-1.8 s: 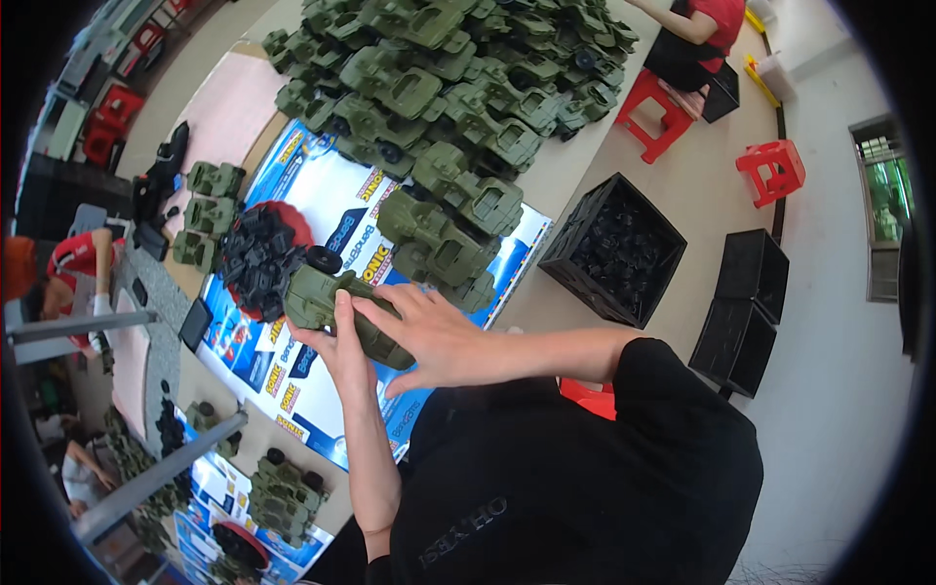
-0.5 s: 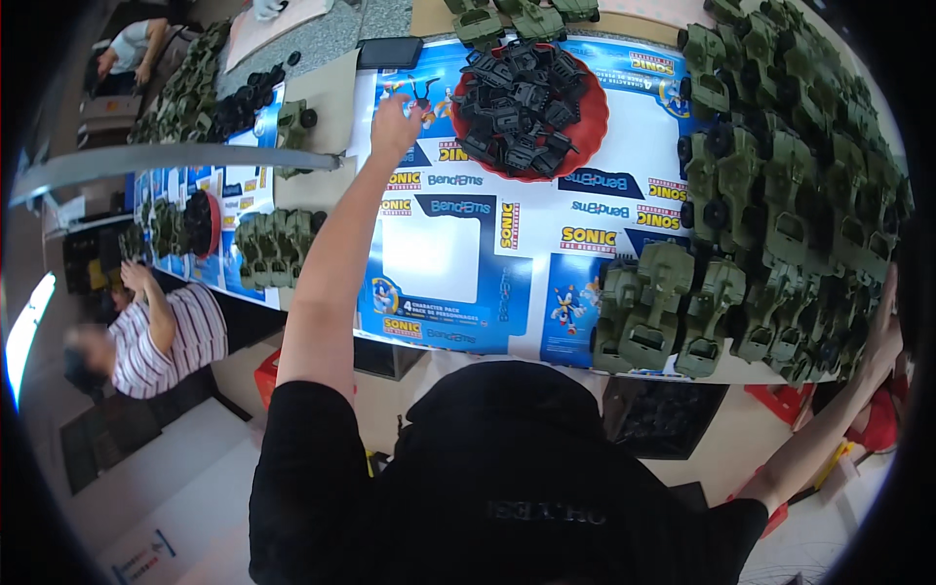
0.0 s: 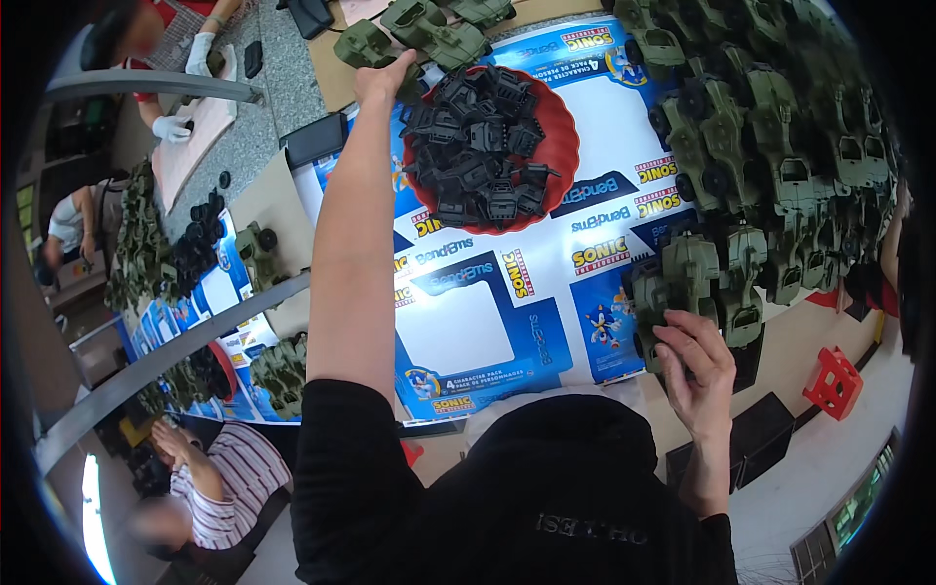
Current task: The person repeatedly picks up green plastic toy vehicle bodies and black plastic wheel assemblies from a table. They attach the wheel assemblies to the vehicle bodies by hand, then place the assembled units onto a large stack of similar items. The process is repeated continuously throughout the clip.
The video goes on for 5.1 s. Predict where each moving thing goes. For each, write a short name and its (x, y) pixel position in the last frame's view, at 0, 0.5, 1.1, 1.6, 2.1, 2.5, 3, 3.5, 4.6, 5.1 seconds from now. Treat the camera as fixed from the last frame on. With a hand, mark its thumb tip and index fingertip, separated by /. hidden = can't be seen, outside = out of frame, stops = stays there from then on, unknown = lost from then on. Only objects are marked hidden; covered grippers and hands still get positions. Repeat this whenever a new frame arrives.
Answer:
green toy vehicle: (371, 51) (364, 318) (456, 373) (452, 383) (523, 458) (525, 480) (532, 488) (533, 487) (525, 480) (536, 495)
black plastic part: hidden hidden hidden (543, 139) (566, 354) (566, 398) (578, 394) (579, 400) (567, 397) (577, 444)
left hand: (408, 57)/(377, 64) (420, 288)/(377, 252) (493, 367)/(415, 337) (489, 350)/(438, 312) (556, 449)/(520, 377) (559, 481)/(527, 404) (571, 498)/(532, 429) (574, 488)/(531, 419) (565, 483)/(523, 411) (553, 489)/(534, 429)
right hand: (660, 349)/(664, 332) (548, 277)/(545, 251) (532, 118)/(533, 103) (544, 127)/(542, 119) (572, 345)/(553, 336) (572, 383)/(554, 374) (602, 357)/(548, 383) (598, 374)/(549, 379) (570, 375)/(542, 380) (567, 420)/(550, 410)

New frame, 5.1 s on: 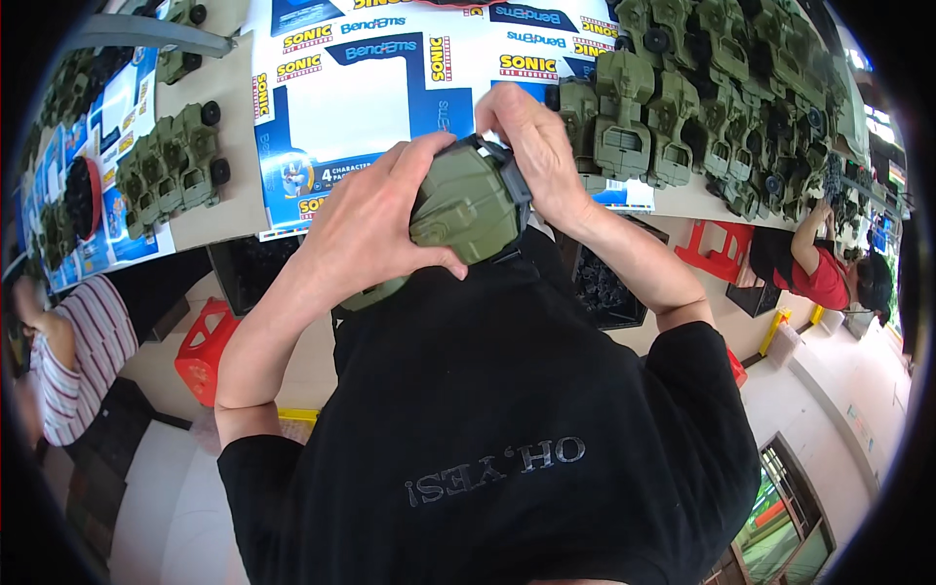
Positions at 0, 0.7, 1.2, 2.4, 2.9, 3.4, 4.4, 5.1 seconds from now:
green toy vehicle: (446, 222) (449, 279) (450, 234) (854, 100) (821, 58) hidden hidden hidden
green toy vehicle: hidden hidden hidden outside outside outside outside (376, 194)
black plastic part: (505, 171) (497, 253) hidden hidden hidden hidden hidden hidden
left hand: (457, 270)/(446, 146) (424, 285)/(463, 208) (456, 278)/(464, 146) (540, 97)/(517, 48) (428, 132)/(414, 109) outside outside (402, 241)/(378, 155)
right hand: (508, 89)/(469, 133) (476, 185)/(448, 206) (459, 121)/(433, 170) (818, 116)/(851, 122) (828, 89)/(839, 90) (502, 84)/(503, 62) (513, 50)/outside outside

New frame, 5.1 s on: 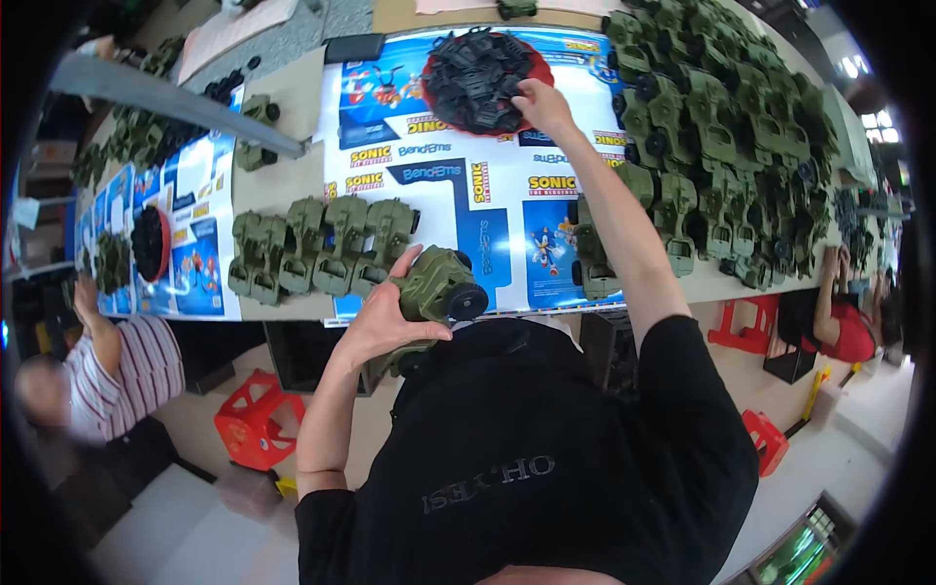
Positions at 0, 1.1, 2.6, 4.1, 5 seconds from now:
green toy vehicle: (430, 300) (474, 303) (485, 384) (631, 22) hidden
green toy vehicle: (516, 7) (516, 7) (516, 7) (516, 7) (541, 173)
black plastic part: (512, 97) (531, 257) (533, 378) hidden hidden
left hand: (450, 337)/(431, 268) (507, 340)/(497, 241) (482, 418)/(513, 327) (446, 226)/(440, 218) (521, 229)/(503, 127)
right hand: (508, 115)/(510, 99) (558, 278)/(532, 236) (522, 325)/(484, 326) (617, 36)/(643, 18) (572, 199)/(534, 125)

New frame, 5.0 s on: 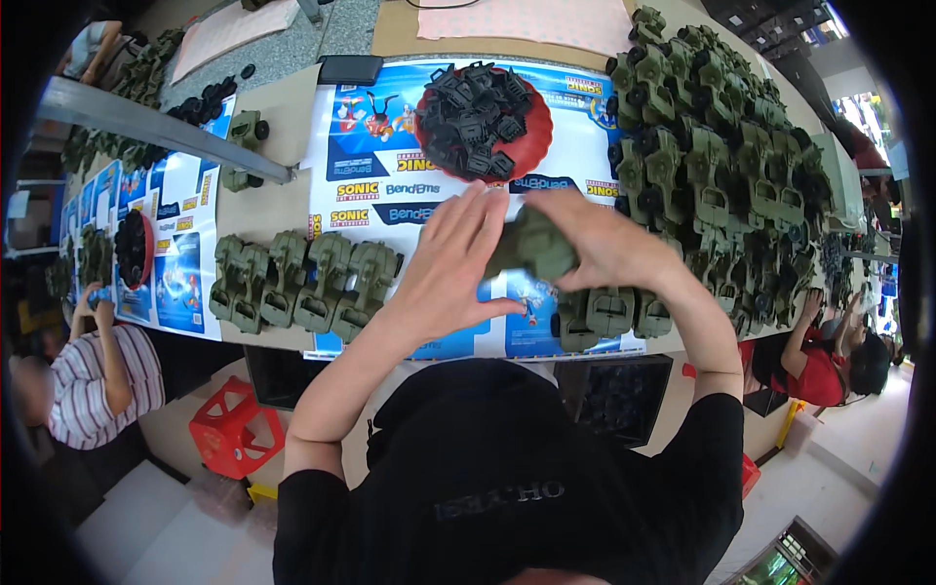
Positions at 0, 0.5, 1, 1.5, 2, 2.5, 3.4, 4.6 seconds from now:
green toy vehicle: (529, 246) (391, 371) (419, 342) (461, 374) (465, 392) (468, 399) (470, 397) (481, 427)
black plastic part: hidden (477, 123) (490, 220) (520, 328) (522, 345) (522, 353) (538, 331) (529, 409)
left hand: (505, 301)/(495, 199) (399, 387)/(392, 312) (445, 377)/(429, 284) (493, 401)/(480, 320) (497, 421)/(489, 339) (497, 419)/(476, 344) (509, 416)/(484, 343) (481, 458)/(493, 378)
right hand: (558, 271)/(527, 194) (470, 116)/(493, 107) (504, 196)/(499, 190) (533, 270)/(508, 302) (507, 286)/(468, 321) (543, 300)/(486, 339) (586, 277)/(524, 307) (516, 348)/(466, 378)

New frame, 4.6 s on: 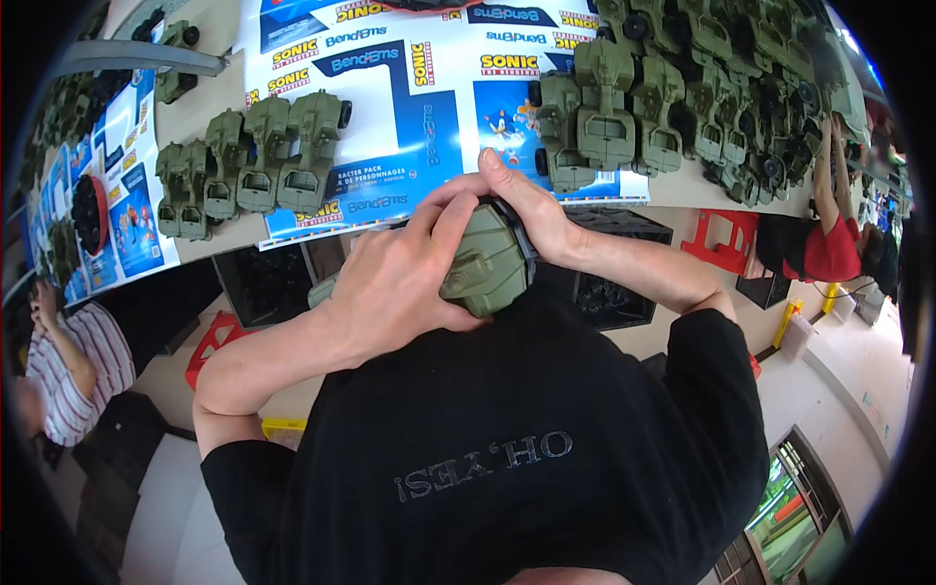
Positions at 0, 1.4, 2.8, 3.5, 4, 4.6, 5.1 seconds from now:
green toy vehicle: (453, 266) (444, 226) (414, 184) (408, 276) (387, 224) (369, 191) (477, 90)
black plastic part: (518, 238) (510, 184) (486, 121) (485, 249) (470, 176) (429, 173) hidden
left hand: (461, 318)/(465, 199) (480, 268)/(460, 158) (434, 184)/(444, 118) (410, 302)/(454, 208) (391, 251)/(439, 139) (385, 239)/(400, 109) (454, 35)/(454, 28)
right hand: (489, 147)/(430, 206) (470, 98)/(448, 164) (482, 59)/(423, 116) (485, 182)/(418, 206) (458, 79)/(392, 127) (459, 88)/(427, 79) (447, 179)/(516, 119)

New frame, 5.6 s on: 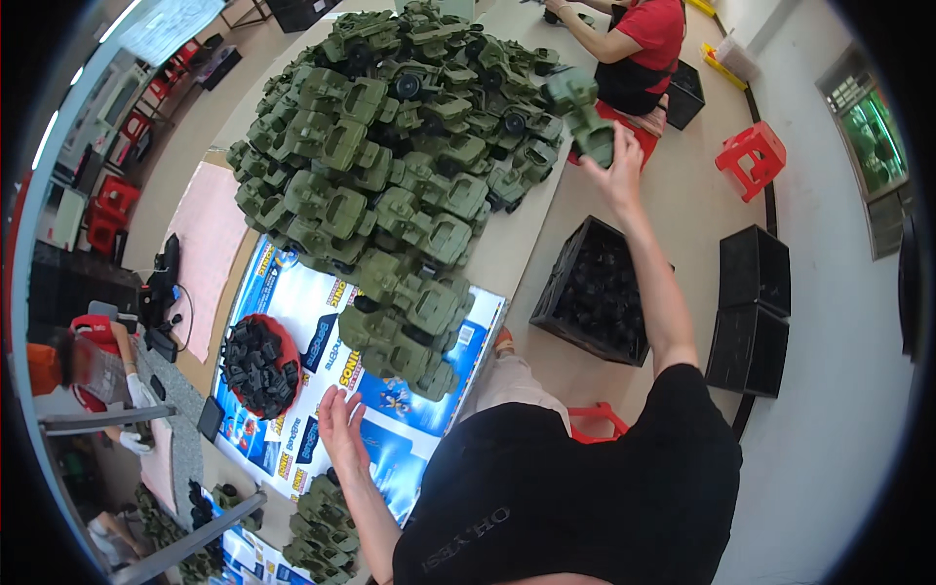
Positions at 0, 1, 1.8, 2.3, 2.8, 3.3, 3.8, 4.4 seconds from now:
green toy vehicle: (331, 494) hidden (349, 483) (368, 474) (353, 485) (362, 481) (357, 489) (363, 513)
black plastic part: hidden hidden hidden (283, 336) (275, 345) (346, 429) (345, 446) (349, 440)
left hand: (336, 399)/(333, 387) (353, 423)/(350, 429) (370, 474)/(345, 486) (378, 464)/(355, 465) (357, 474)/(349, 463) (381, 487)/(357, 454) (391, 493)/(333, 460) (377, 505)/(373, 478)
right hand: (582, 163)/(613, 123) (548, 79)/(544, 60) (384, 318)/(372, 312) (307, 350)/(306, 335) (282, 344)/(271, 333) (354, 423)/(327, 430) (364, 460)/(326, 436) (346, 439)/(340, 439)

